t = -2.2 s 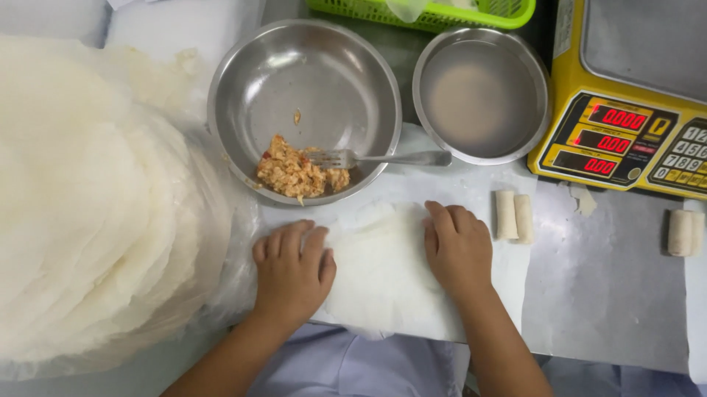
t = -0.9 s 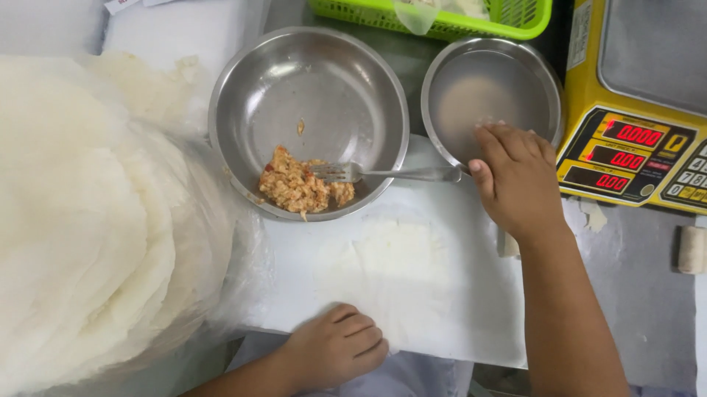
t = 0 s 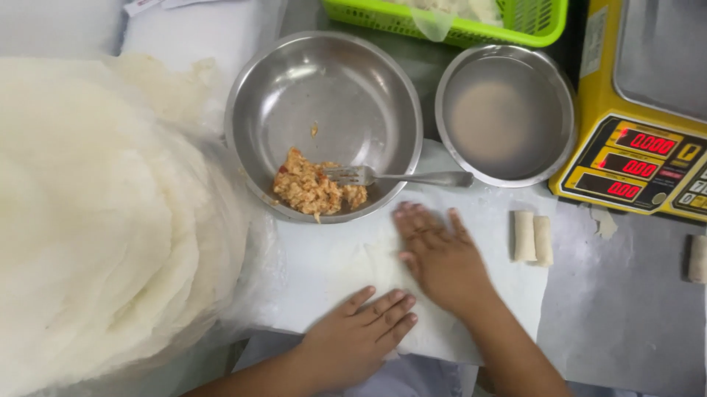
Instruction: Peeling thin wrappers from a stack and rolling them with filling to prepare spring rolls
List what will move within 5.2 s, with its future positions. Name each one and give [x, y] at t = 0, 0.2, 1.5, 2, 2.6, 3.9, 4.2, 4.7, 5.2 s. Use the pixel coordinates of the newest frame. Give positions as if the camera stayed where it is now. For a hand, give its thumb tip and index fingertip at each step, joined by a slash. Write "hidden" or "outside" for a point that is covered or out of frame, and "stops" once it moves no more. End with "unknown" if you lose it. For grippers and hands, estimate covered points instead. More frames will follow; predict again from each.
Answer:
metal fork: [398, 178] [398, 178] [385, 195] [446, 245] [440, 343] [447, 243] [397, 199] [375, 172] [375, 172]
thin spring roll wrapper: [395, 281] [396, 282] [391, 295] [392, 293] [392, 283] [397, 292] [395, 293] [381, 289] [387, 291]
portion of orange filling: hidden hidden [319, 218] [375, 262] [384, 319] [396, 315] stops
small bit of orange filling: hidden hidden hidden hidden hidden [383, 242] [377, 235] [371, 228] [397, 225]
left hand: [397, 346]/[414, 316] [395, 345]/[405, 320] [385, 335]/[382, 342] [379, 348]/[379, 352] [372, 353]/[377, 353] [383, 342]/[384, 352] [386, 341]/[381, 351] stops
right hand: [405, 251]/[400, 210] [423, 240]/[423, 219] [414, 195]/[387, 194] [463, 251]/[446, 245] [447, 336]/[467, 354] [444, 245]/[451, 247] [414, 198]/[426, 215] [380, 245]/[380, 225] [406, 233]/[399, 225]

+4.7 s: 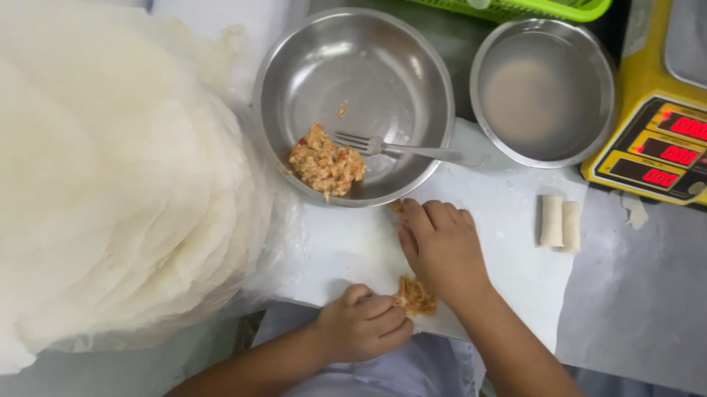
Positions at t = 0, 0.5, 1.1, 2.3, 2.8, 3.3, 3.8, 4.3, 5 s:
thin spring roll wrapper: [407, 267] [412, 270] [420, 267] [424, 251] [427, 250] [420, 251] [439, 254] [439, 248] [428, 247]
portion of orange filling: [415, 296] [415, 296] [415, 296] [415, 284] [418, 282] [411, 283] [428, 287] hidden hidden
small bit of orange filling: [398, 206] [425, 205] [369, 140] stops
left hand: [408, 317]/[405, 325] [406, 316]/[404, 323] [405, 299]/[405, 296] [409, 291]/[397, 274] [379, 293]/[393, 271] [349, 292]/[365, 275] [421, 292]/[425, 299] [410, 294]/[425, 291] [410, 288]/[413, 291]
right hand: [406, 224]/[408, 203] [434, 213]/[428, 204] [464, 225]/[443, 205] [422, 293]/[438, 267] [467, 317]/[454, 279] [460, 319]/[458, 282] [463, 315]/[458, 298] [448, 310]/[436, 297] [459, 266]/[444, 241]

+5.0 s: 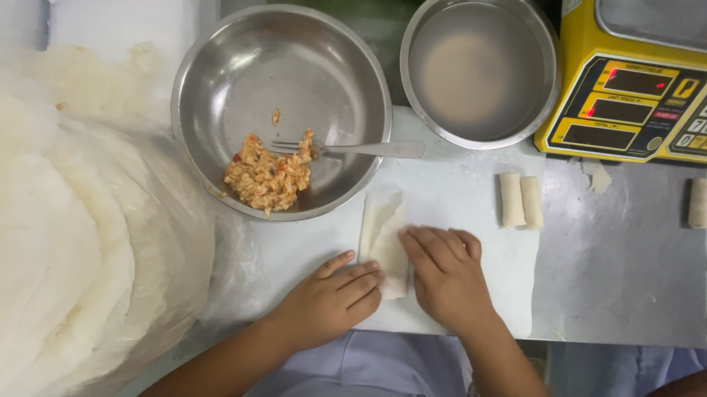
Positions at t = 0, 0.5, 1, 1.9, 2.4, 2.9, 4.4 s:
thin spring roll wrapper: [386, 245] [385, 245] [386, 247] [385, 245] [385, 250] [385, 238] [384, 226]
left hand: [369, 291]/[375, 293] [369, 288]/[374, 290] [365, 288]/[371, 290] [368, 288]/[380, 284] [371, 300]/[374, 281] [375, 271]/[372, 263] [372, 232]/[373, 222]
right hand: [421, 258]/[402, 235] [430, 233]/[406, 206] [463, 142]/[471, 106] [403, 226]/[396, 185] [396, 283]/[392, 253] [401, 271]/[389, 265] [400, 242]/[396, 236]

